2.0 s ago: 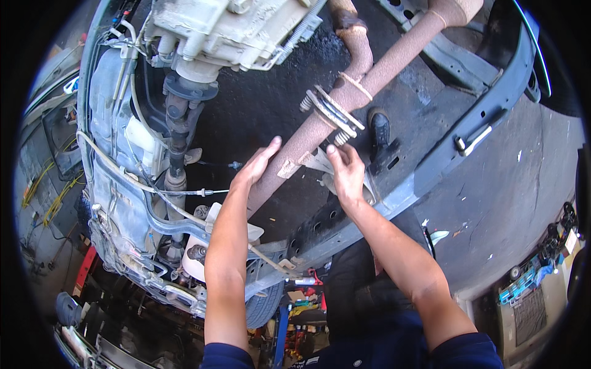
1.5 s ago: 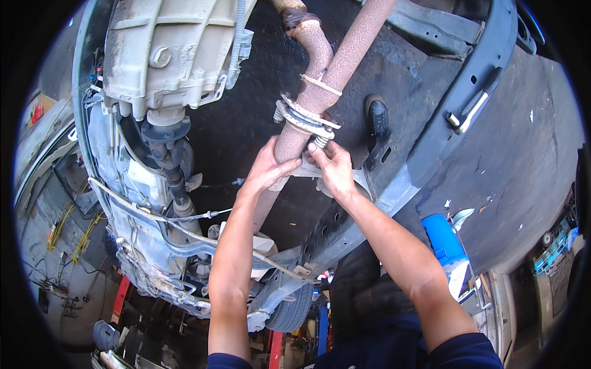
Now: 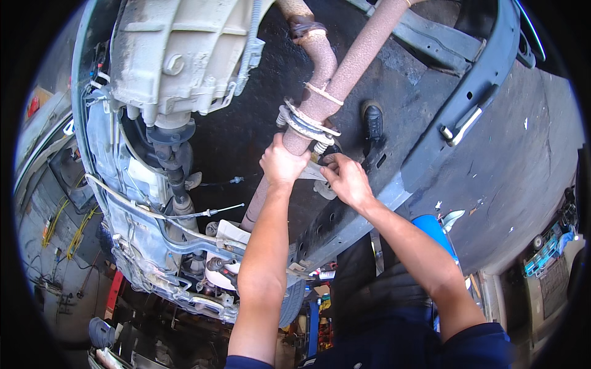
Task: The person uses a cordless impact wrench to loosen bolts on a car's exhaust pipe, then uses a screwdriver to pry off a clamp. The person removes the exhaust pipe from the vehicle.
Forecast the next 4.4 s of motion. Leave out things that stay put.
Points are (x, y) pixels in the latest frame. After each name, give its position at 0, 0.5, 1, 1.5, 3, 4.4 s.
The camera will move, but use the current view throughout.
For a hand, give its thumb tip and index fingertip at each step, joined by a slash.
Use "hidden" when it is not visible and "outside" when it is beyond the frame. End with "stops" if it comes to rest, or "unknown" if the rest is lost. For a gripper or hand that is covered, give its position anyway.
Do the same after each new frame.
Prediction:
rusty exhaust pipe with muffler: (266, 184) (273, 184) (273, 184) (273, 184) (255, 210) (268, 184)
left hand: (306, 151)/(285, 141) (280, 137)/(277, 124) (278, 120)/(286, 122) (282, 118)/(289, 121) (277, 159)/(276, 164) (349, 200)/(334, 189)
right hand: (323, 170)/(330, 166) (371, 169)/(378, 170) (374, 167)/(380, 168) (375, 166)/(381, 165) (385, 157)/(387, 154) (368, 164)/(376, 164)

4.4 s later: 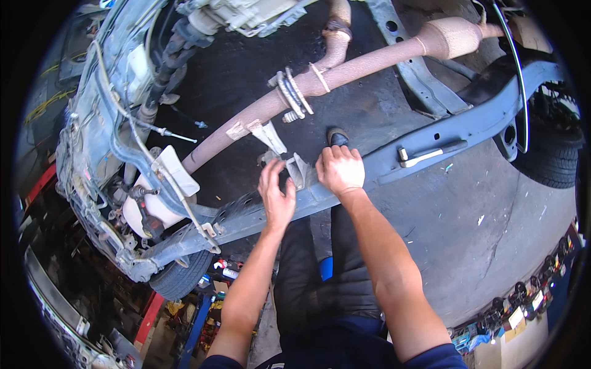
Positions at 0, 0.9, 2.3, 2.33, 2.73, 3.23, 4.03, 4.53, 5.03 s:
left hand: (290, 180)/(282, 162) (302, 259)/(300, 254) (295, 303)/(295, 301) (292, 304)/(292, 302) (257, 306)/(258, 301) (252, 309)/(252, 306) (209, 312)/(210, 308) (208, 299)/(208, 296) (203, 290)/(203, 287)
right hand: (322, 158)/(329, 161) (348, 123)/(359, 116) (213, 260)/(210, 254) (210, 267)/(207, 261) (209, 311)/(209, 308) (192, 276)/(191, 275) (193, 282)/(191, 280) (224, 291)/(225, 289) (231, 278)/(231, 275)

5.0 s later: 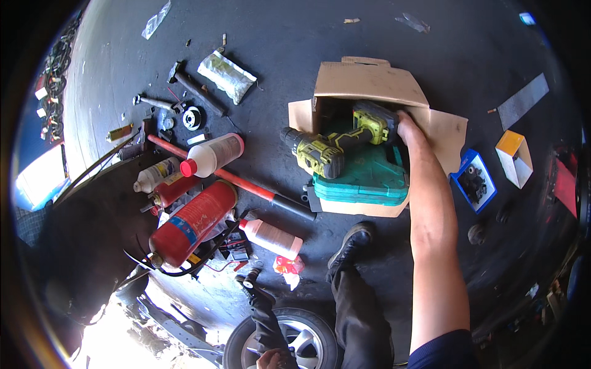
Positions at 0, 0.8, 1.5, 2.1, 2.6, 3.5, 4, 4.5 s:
black-handled screwdriver: hidden (417, 142) outside (149, 365) (127, 336) (139, 324) (164, 302) (183, 317)
left hand: (280, 348)/(280, 344) (292, 351)/(297, 346) outside/(187, 366) outside/(146, 368) (161, 348)/(164, 344) (178, 340)/(177, 338) (187, 340)/(191, 343) (194, 342)/(196, 342)
right hand: (384, 115)/(382, 119) (428, 148)/(435, 148) outside/(168, 368) outside/(147, 364) (126, 338)/(123, 332) (137, 325)/(135, 321) (163, 304)/(162, 299) (179, 316)/(181, 315)

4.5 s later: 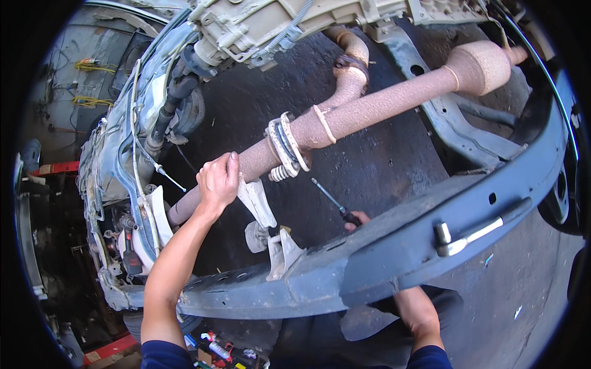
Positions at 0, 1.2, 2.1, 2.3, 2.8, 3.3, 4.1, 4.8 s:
rusty exhaust pipe with muffler: (208, 189) (200, 195) (198, 198) stops
black-handled screwdriver: (341, 209) (318, 189) (316, 189) (314, 185) (332, 197) (325, 193) (314, 182) (310, 185)
right hand: (350, 224)/(348, 219) (322, 194)/(330, 213) (317, 200)/(331, 211) (317, 197)/(331, 206) (330, 214)/(342, 216) (326, 213)/(336, 215) (313, 192)/(328, 203) (311, 194)/(323, 207)

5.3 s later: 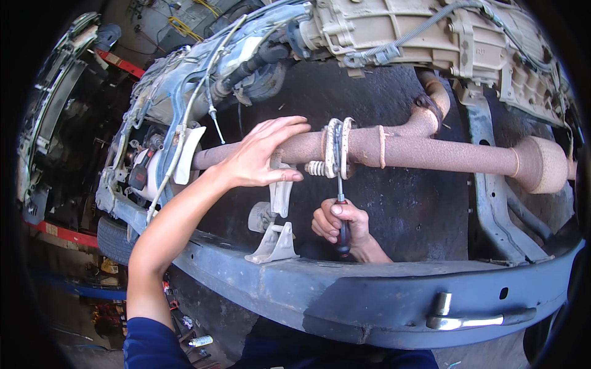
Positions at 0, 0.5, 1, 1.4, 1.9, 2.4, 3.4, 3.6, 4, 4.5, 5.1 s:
rusty exhaust pipe with muffler: (235, 153) (256, 147) (243, 149) (243, 148) (242, 150) (243, 150) (246, 150) (246, 150) (249, 149) (250, 150) (247, 145)
black-handled screwdriver: (341, 198) (340, 199) (341, 200) (340, 199) (358, 222) (352, 223) (326, 226) (332, 208) (322, 187) (289, 167) (309, 166)
left hand: (297, 170)/(302, 132) (303, 179)/(321, 129) (308, 170)/(310, 142) (311, 168)/(313, 142) (313, 166)/(313, 140) (320, 167)/(320, 140) (313, 175)/(320, 148) (315, 177)/(321, 150) (317, 183)/(323, 155) (312, 188)/(321, 159) (303, 182)/(322, 162)
right hand: (337, 204)/(342, 226) (340, 202)/(343, 226) (342, 204)/(345, 228) (341, 202)/(344, 226) (348, 235)/(355, 244) (423, 302)/(413, 303) (313, 236)/(308, 242) (320, 212)/(310, 228) (323, 176)/(309, 184) (307, 154)/(297, 154) (291, 157)/(284, 163)

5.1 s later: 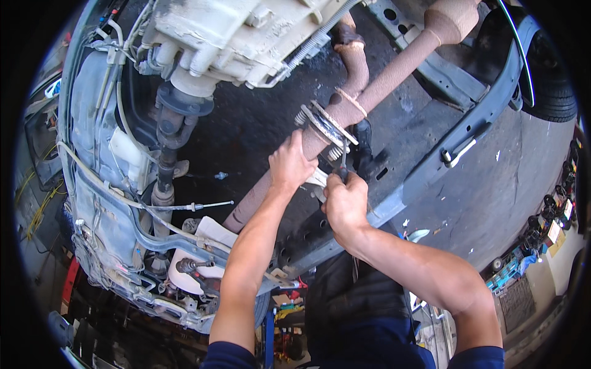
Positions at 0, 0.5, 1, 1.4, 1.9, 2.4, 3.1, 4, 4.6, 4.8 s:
rusty exhaust pipe with muffler: (263, 188) (263, 192) (273, 188) (266, 192) (255, 202) (284, 184) stops
black-handled screwdriver: (344, 166) (340, 169) (336, 167) (340, 175) (392, 183) (353, 162) (350, 160) (340, 155) (372, 167) (377, 160)
spring bolt: (335, 152) (335, 152) (335, 152) (335, 152) (335, 152) (335, 155) (334, 155) (330, 152) (363, 168) (368, 161)
left hand: (310, 155)/(300, 131) (318, 161)/(302, 130) (334, 155)/(322, 147) (315, 169)/(303, 161) (330, 156)/(311, 129) (304, 123)/(298, 122) (300, 124)/(296, 126) (298, 122)/(298, 119) (301, 119)/(303, 115) (300, 119)/(298, 112)
right hand: (332, 175)/(328, 179) (327, 174)/(324, 176) (325, 170)/(323, 173) (326, 183)/(326, 187) (370, 178)/(372, 179) (333, 151)/(338, 152) (332, 152)/(337, 155) (317, 148)/(323, 150) (349, 166)/(356, 165) (356, 157)/(360, 156)

